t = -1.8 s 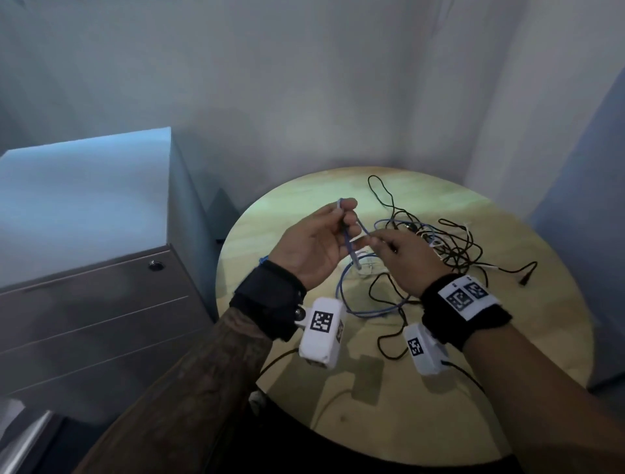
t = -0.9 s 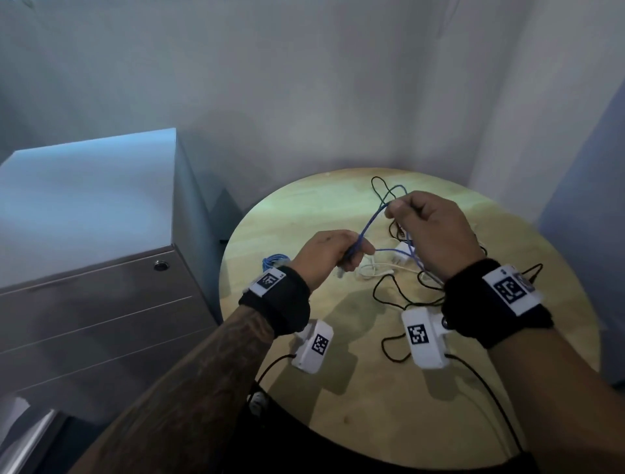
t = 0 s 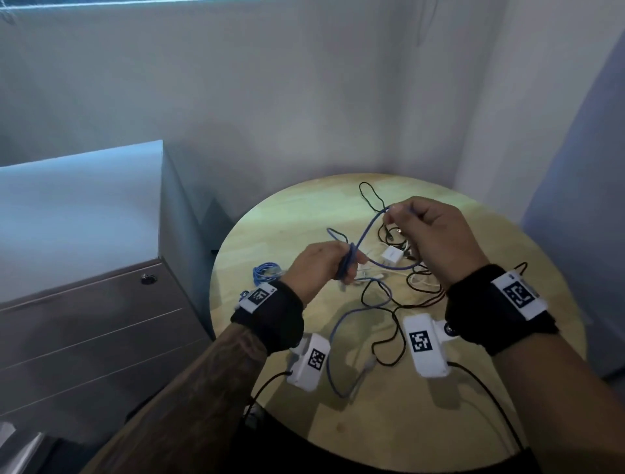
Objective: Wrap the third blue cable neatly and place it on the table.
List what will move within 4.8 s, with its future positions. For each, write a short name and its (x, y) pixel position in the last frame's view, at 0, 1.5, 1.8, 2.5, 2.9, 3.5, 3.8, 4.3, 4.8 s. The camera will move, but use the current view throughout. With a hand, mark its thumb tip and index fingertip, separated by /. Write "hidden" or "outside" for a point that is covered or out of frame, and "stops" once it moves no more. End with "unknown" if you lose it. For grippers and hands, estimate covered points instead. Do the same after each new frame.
blue network cable: (350, 257) (324, 247) (297, 238) (302, 249) (322, 268) (286, 244) (314, 251) (310, 248) (319, 275)
left hand: (342, 249)/(359, 264) (315, 228)/(329, 227) (300, 232)/(309, 235) (288, 229)/(301, 229) (320, 250)/(332, 269) (275, 227)/(285, 226) (310, 248)/(321, 260) (296, 226)/(312, 226) (319, 249)/(330, 280)
right hand: (393, 206)/(387, 224) (339, 265)/(329, 266) (325, 274)/(312, 267) (321, 283)/(313, 284) (340, 251)/(323, 248) (310, 287)/(312, 299) (329, 250)/(323, 258) (321, 276)/(314, 274) (360, 232)/(359, 239)

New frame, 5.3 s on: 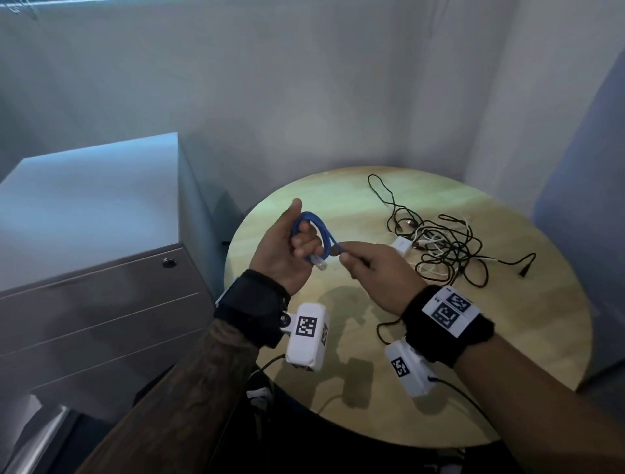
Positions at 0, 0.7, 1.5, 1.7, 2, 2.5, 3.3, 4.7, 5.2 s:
blue network cable: (318, 229) (290, 216) (352, 238) (352, 249) (358, 265) (308, 238) (332, 231) (343, 232) (364, 247)
left hand: (301, 203)/(304, 231) (265, 195)/(272, 213) (352, 236)/(354, 256) (348, 233)/(350, 255) (350, 240)/(354, 266) (295, 213)/(283, 234) (311, 197)/(308, 228) (329, 209)/(353, 227) (353, 224)/(359, 245)
right hand: (344, 253)/(331, 252) (349, 254)/(342, 261) (364, 223)/(365, 232) (367, 227)/(359, 227) (364, 248)/(352, 246) (365, 306)/(362, 309) (363, 217)/(364, 200) (319, 257)/(359, 196) (365, 207)/(359, 222)

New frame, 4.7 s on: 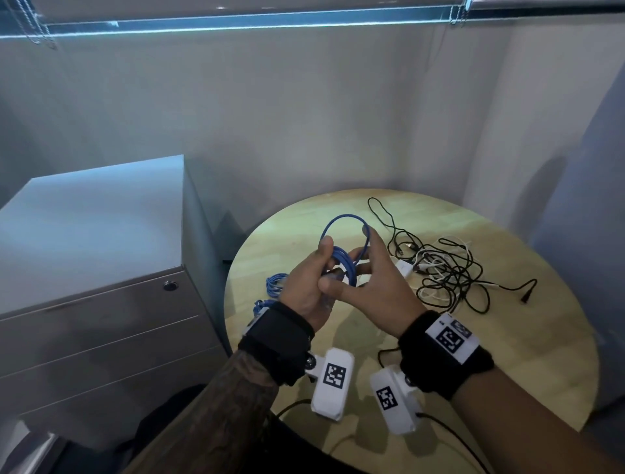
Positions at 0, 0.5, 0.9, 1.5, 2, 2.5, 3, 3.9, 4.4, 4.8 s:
blue network cable: (345, 259) (366, 274) (366, 297) (376, 316) (344, 271) (346, 265) (348, 266) (347, 267) (339, 270) (350, 289)
left hand: (331, 236)/(355, 254) (355, 251)/(360, 272) (376, 274)/(352, 294) (373, 290)/(383, 314) (328, 242)/(344, 255) (333, 245)/(349, 257) (334, 248)/(353, 258) (356, 265)/(355, 256) (348, 262)/(348, 261) (348, 252)/(363, 266)
right hand: (321, 284)/(361, 223) (367, 235)/(360, 249) (401, 218)/(392, 238) (463, 203)/(459, 224) (360, 268)/(358, 267) (326, 289)/(354, 236) (324, 288)/(348, 237) (355, 249)/(362, 253) (363, 245)/(356, 243) (376, 245)/(365, 245)

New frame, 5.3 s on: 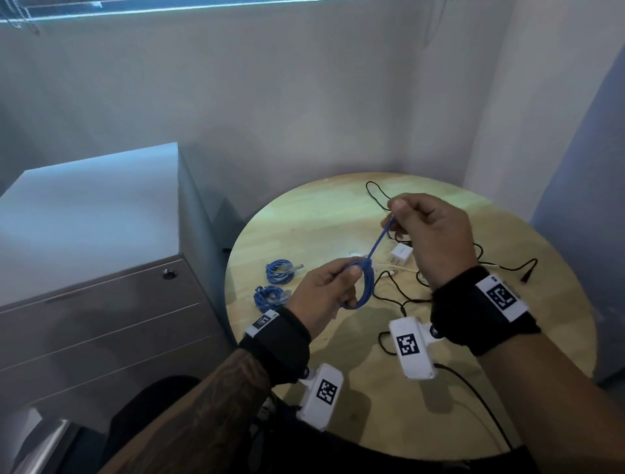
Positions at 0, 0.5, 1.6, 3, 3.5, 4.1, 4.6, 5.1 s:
blue network cable: (363, 280) (359, 255) (351, 261) (275, 237) (278, 237) (344, 244) (363, 243) (368, 241)
left hand: (354, 270)/(366, 265) (341, 243)/(358, 241) (348, 250)/(350, 246) (265, 234)/(263, 235) (270, 237)/(267, 247) (329, 244)/(322, 252) (348, 243)/(346, 235) (353, 239)/(360, 240)
right hand: (400, 204)/(390, 206) (370, 256)/(365, 261) (363, 264)/(353, 257) (372, 276)/(374, 260) (360, 282)/(364, 274) (331, 256)/(339, 237) (369, 245)/(367, 242) (375, 240)/(368, 237)

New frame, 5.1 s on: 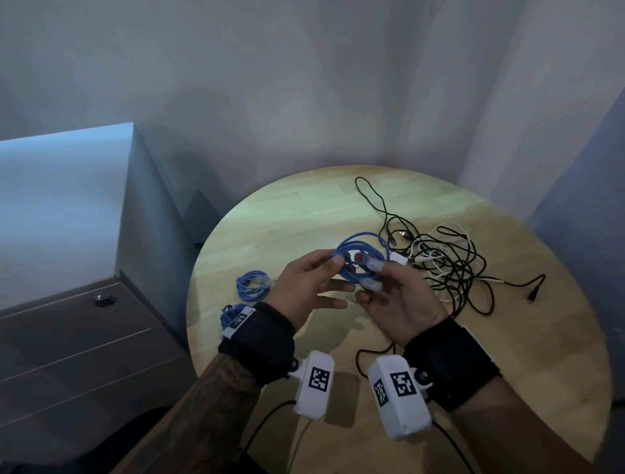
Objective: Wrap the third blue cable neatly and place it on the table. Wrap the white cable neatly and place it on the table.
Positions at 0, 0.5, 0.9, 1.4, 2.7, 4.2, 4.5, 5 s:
blue network cable: (360, 261) (360, 259) (347, 256) (355, 259) (256, 253) stops
white USB cable: (436, 264) (436, 264) (436, 264) (436, 264) (364, 286) (354, 276) (330, 253) (360, 287)
tangled black cable with white charger: (449, 268) (449, 268) (449, 268) (449, 268) (449, 268) (448, 305) (437, 394) (437, 394)
left hand: (342, 259)/(350, 258) (342, 262)/(345, 255) (336, 257)/(333, 240) (340, 269)/(342, 267) (243, 231)/(238, 236) (306, 235)/(294, 263) (308, 261)/(302, 228) (332, 279)/(340, 259)
right hand: (370, 262)/(359, 256) (376, 243)/(375, 246) (365, 258)/(357, 249) (369, 264)/(364, 254) (367, 304)/(363, 301) (346, 305)/(354, 251) (358, 267)/(359, 239) (362, 273)/(359, 278)

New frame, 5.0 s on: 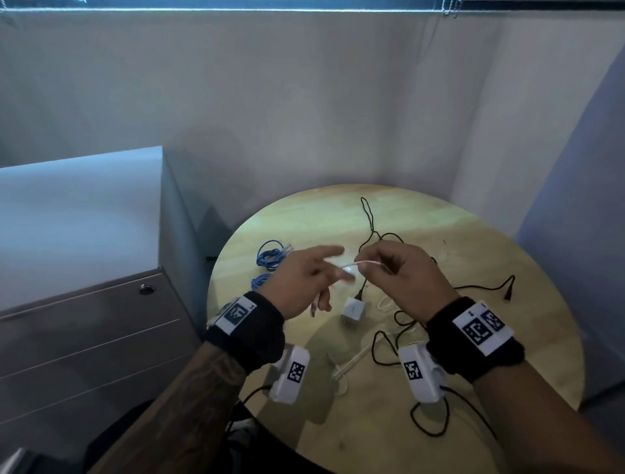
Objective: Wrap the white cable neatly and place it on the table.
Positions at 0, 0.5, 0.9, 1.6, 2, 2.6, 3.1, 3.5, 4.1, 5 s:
white USB cable: (359, 263) (330, 254) (348, 264) (330, 250) (306, 217) (362, 234) (350, 233) (360, 259) (339, 235) (375, 266)
tangled black cable with white charger: (400, 318) (410, 284) (394, 342) (397, 286) (397, 300) (394, 300) (406, 319) (406, 334) (390, 332) (393, 316)
left hand: (337, 269)/(344, 254) (320, 229)/(326, 222) (331, 246)/(343, 242) (299, 214)/(305, 207) (280, 201)/(286, 194) (327, 233)/(335, 245) (323, 214)/(334, 205) (344, 232)/(355, 234) (316, 207)/(326, 203) (332, 236)/(342, 255)
right hand: (361, 262)/(359, 266) (337, 293)/(328, 294) (358, 269)/(343, 253) (369, 309)/(365, 303) (395, 245)/(389, 252) (403, 226)/(397, 230) (393, 257)/(384, 253) (381, 265)/(364, 251) (367, 269)/(353, 261) (396, 313)/(388, 308)

